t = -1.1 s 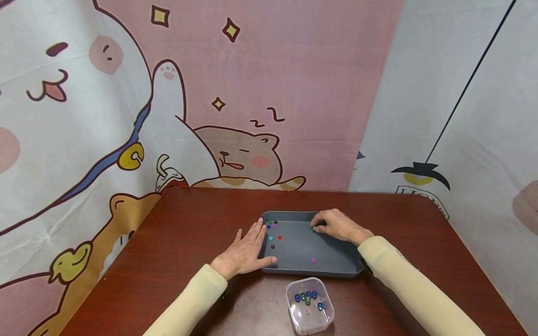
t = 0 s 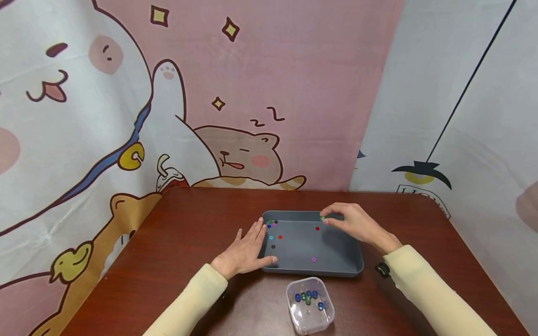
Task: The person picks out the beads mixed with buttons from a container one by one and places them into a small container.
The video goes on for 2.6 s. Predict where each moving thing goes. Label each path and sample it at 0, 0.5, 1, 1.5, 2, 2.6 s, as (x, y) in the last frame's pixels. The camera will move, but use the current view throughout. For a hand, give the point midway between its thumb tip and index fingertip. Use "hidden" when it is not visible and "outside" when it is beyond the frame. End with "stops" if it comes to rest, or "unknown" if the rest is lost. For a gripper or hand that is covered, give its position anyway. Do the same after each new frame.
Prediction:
green glass bead: (323, 219) (320, 227) (315, 242) (315, 256) (316, 274) hidden
right hand: (328, 220) (326, 230) (320, 244) (319, 259) (322, 277) unknown

